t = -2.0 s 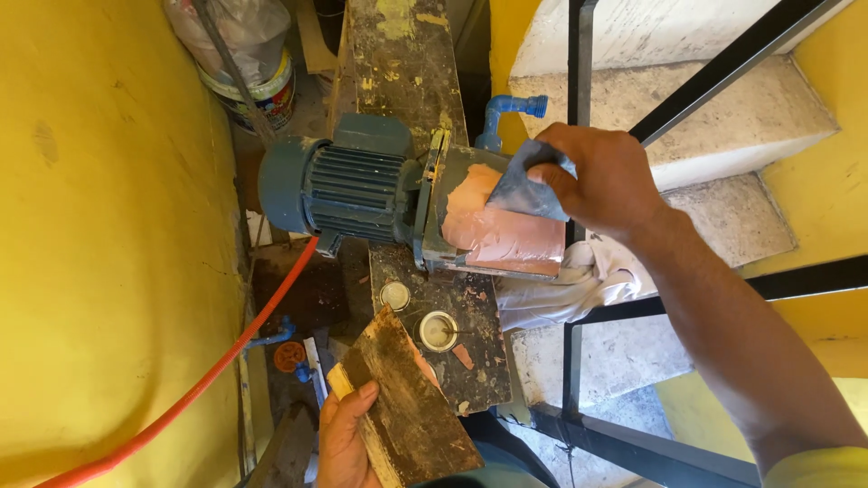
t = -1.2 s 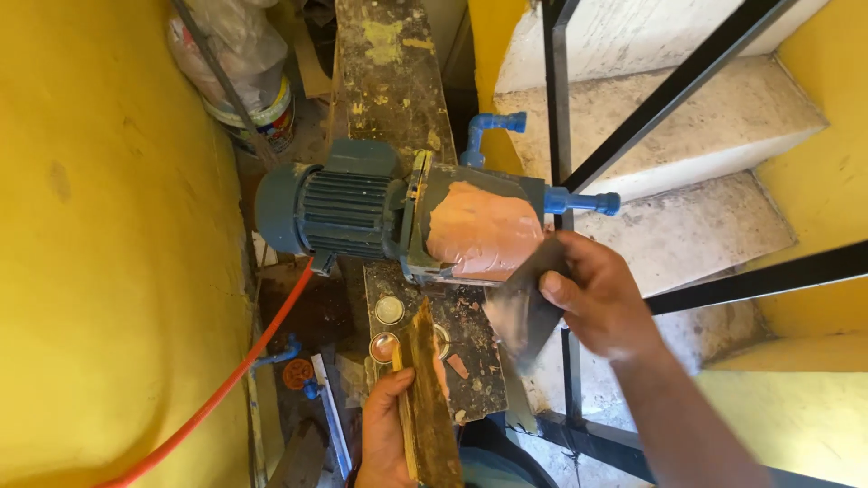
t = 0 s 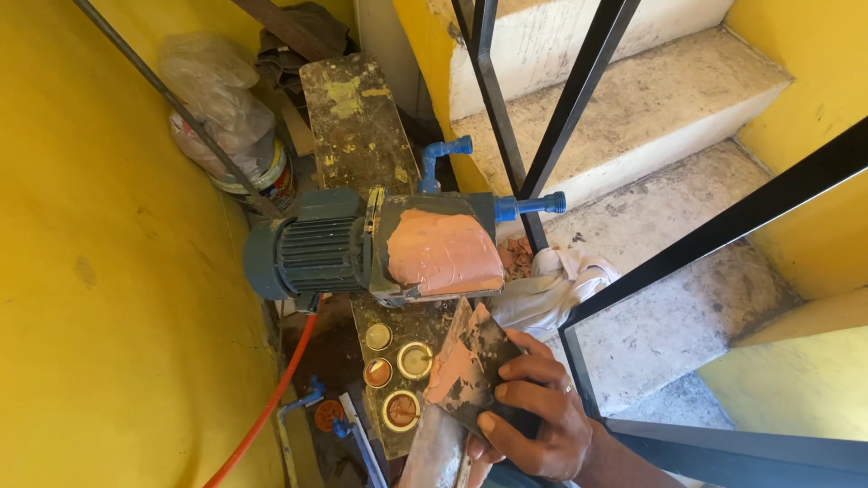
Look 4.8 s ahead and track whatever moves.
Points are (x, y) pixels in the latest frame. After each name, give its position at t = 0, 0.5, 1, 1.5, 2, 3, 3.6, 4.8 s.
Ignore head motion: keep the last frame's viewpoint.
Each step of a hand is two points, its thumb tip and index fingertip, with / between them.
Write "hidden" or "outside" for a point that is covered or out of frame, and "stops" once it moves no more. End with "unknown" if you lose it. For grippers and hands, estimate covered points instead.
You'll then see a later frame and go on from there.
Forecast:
flat metal putty spreader: (481, 375) (563, 337) (502, 386) (532, 371) (478, 390) (425, 265) (417, 267) (418, 255)
wide scraper with wooden grip: (441, 420) (434, 382) (449, 430) (406, 385) (405, 389) (373, 438) stops
left hand: (436, 372)/(485, 369) (401, 358)/(393, 322) (433, 394)/(438, 358) (381, 380)/(365, 343) (391, 389)/(364, 342) (357, 437)/(337, 388) (353, 432)/(334, 390) (350, 436)/(328, 398)
right hand: (463, 450)/(484, 432) (599, 339)/(610, 304) (502, 362)/(496, 346) (545, 383)/(555, 357) (495, 430)/(476, 405) (431, 260)/(425, 244) (432, 261)/(427, 251) (425, 244)/(422, 231)

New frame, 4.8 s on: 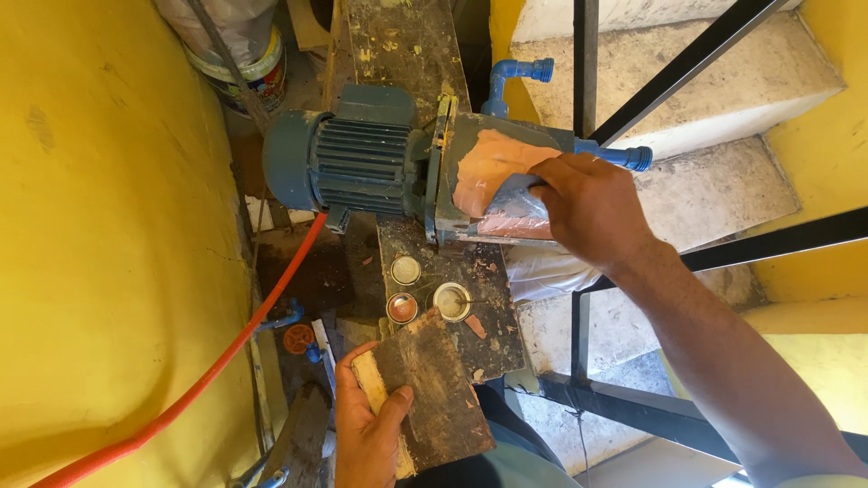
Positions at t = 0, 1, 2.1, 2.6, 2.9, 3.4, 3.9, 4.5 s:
flat metal putty spreader: (521, 202) (511, 220) (551, 360) (584, 407) (603, 307) (561, 223) (547, 219) (550, 204)
wide scraper with wooden grip: (423, 393) (424, 388) (476, 382) (511, 380) (428, 358) (411, 367) (408, 366) (400, 366)
left hand: (405, 390)/(376, 344) (406, 384)/(377, 337) (454, 367)/(457, 313) (486, 364)/(489, 324) (405, 353)/(395, 299) (387, 362)/(381, 323) (386, 361)/(378, 323) (377, 362)/(370, 326)
right hand: (534, 191)/(534, 175) (529, 215)/(528, 205) (561, 346)/(540, 328) (575, 404)/(600, 409) (632, 321)/(636, 312) (572, 222)/(571, 199) (557, 220)/(562, 198) (558, 196)/(567, 182)

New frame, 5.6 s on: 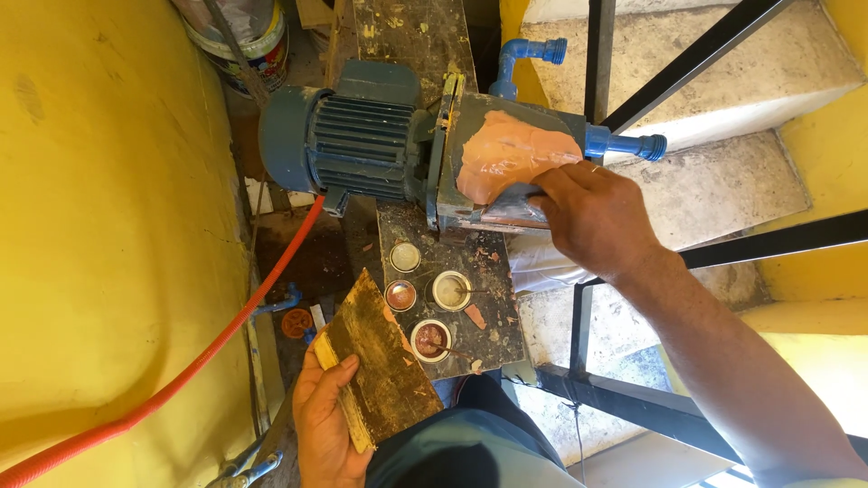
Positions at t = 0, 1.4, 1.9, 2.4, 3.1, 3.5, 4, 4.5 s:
flat metal putty spreader: (518, 207) (557, 203) (558, 159) (561, 117) (549, 144) (533, 149) (542, 111) (580, 119)
wide scraper with wooden grip: (376, 363) (380, 364) (382, 359) (382, 357) (383, 359) (382, 358) (379, 357) (390, 351)
left hand: (351, 359)/(346, 324) (357, 358)/(352, 324) (358, 356)/(351, 320) (358, 356)/(349, 318) (360, 358)/(349, 320) (358, 356)/(349, 319) (355, 356)/(345, 318) (366, 345)/(357, 310)
right hand: (531, 200)/(541, 188) (573, 201)/(575, 186) (566, 153)/(572, 136) (569, 105)/(578, 82) (560, 139)/(562, 114) (541, 141)/(542, 128) (549, 96)/(554, 75) (594, 102)/(598, 94)

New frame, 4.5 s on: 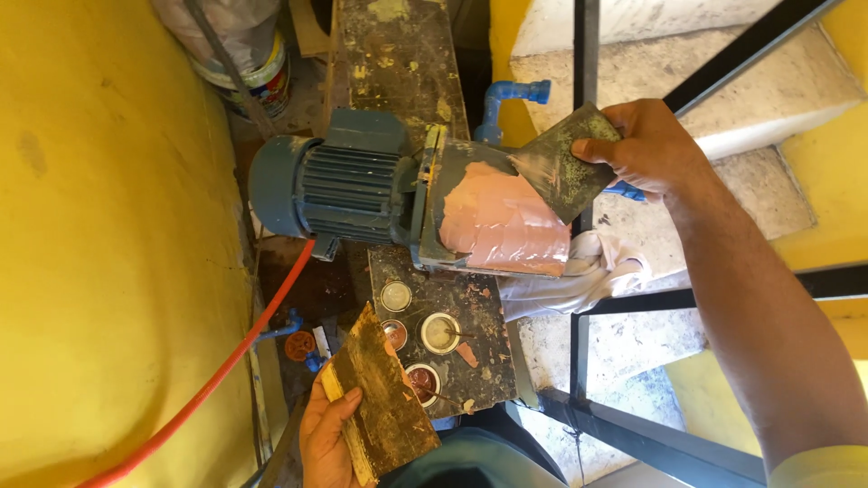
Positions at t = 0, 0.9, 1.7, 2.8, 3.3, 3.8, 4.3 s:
flat metal putty spreader: (567, 164) (544, 384) (538, 251) (554, 181) (498, 269) (514, 222) (529, 166)
wide scraper with wooden grip: (378, 397) (441, 412) (363, 431) (363, 428) (366, 427) stops
left hand: (354, 393)/(346, 354) (432, 397)/(440, 352) (342, 424)/(339, 369) (340, 423)/(336, 370) (344, 418)/(340, 367) stops
right hand: (579, 149)/(584, 139) (556, 372)/(540, 354) (555, 249)/(556, 231) (564, 168)/(570, 162) (509, 269)/(518, 256) (523, 217)/(529, 204) (538, 163)/(547, 145)

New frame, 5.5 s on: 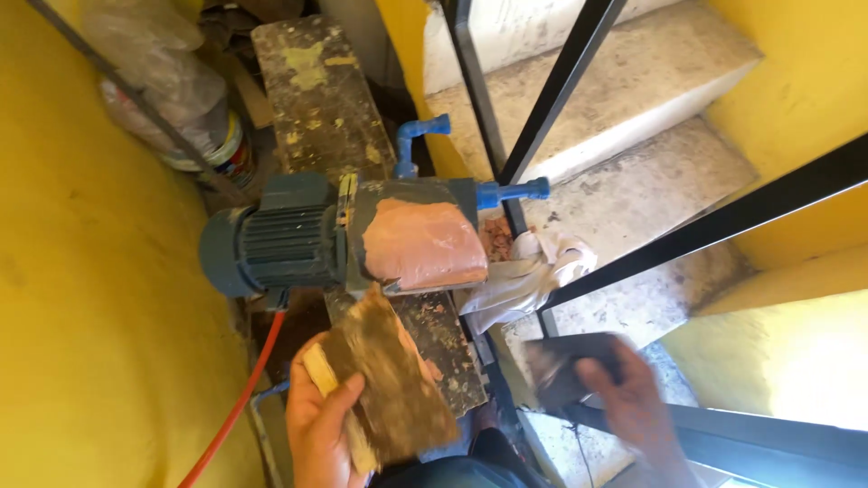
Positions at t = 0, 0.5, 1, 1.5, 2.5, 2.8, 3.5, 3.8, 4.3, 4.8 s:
flat metal putty spreader: (570, 369) (532, 419) (520, 273) (484, 222) (456, 200) (448, 183) (457, 228) (451, 217) (455, 235) (445, 223)
wide scraper with wooden grip: (382, 380) (421, 391) (433, 431) (398, 454) (396, 446) (395, 446) (397, 443) (394, 442) (392, 439) (388, 435)
left hand: (363, 382)/(341, 332) (413, 401)/(376, 347) (419, 437)/(389, 374) (378, 460)/(345, 414) (378, 457)/(344, 413) (377, 459)/(342, 416) (380, 455)/(345, 412) (378, 455)/(343, 413) (375, 449)/(340, 410) (373, 447)/(338, 408)
right hand: (575, 369)/(574, 354) (542, 455)/(532, 434) (546, 273)/(539, 262) (487, 211)/(482, 194) (454, 191)/(452, 179) (448, 174)/(448, 157) (462, 221)/(459, 205) (455, 208)/(456, 192) (467, 226)/(463, 217) (453, 212)/(449, 198)

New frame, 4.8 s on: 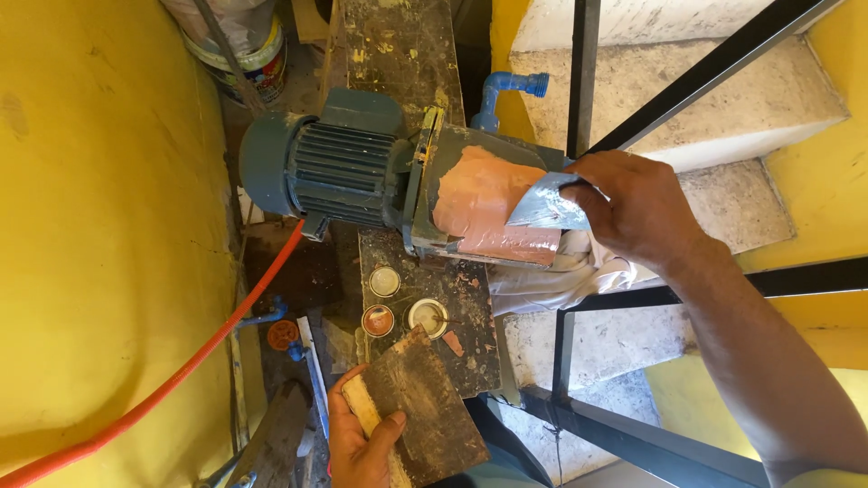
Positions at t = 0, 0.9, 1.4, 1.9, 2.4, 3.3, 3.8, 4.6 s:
flat metal putty spreader: (551, 203) (553, 151) (607, 155) (555, 382) (611, 232) (589, 169) (562, 163) (550, 172)
wide scraper with wooden grip: (414, 408) (415, 401) (436, 396) (481, 389) (390, 394) (376, 392) (415, 377) (425, 379)
left hand: (398, 417)/(365, 367) (397, 410)/(363, 363) (419, 403)/(400, 346) (467, 382)/(468, 321) (375, 404)/(367, 348) (364, 411)/(355, 365) (399, 393)/(390, 343) (407, 386)/(398, 337)
right hand: (565, 194)/(564, 177) (561, 137)/(564, 114) (627, 145)/(627, 130) (572, 369)/(548, 355) (625, 232)/(626, 220) (598, 151)/(598, 133) (568, 144)/(563, 128) (564, 152)/(561, 141)

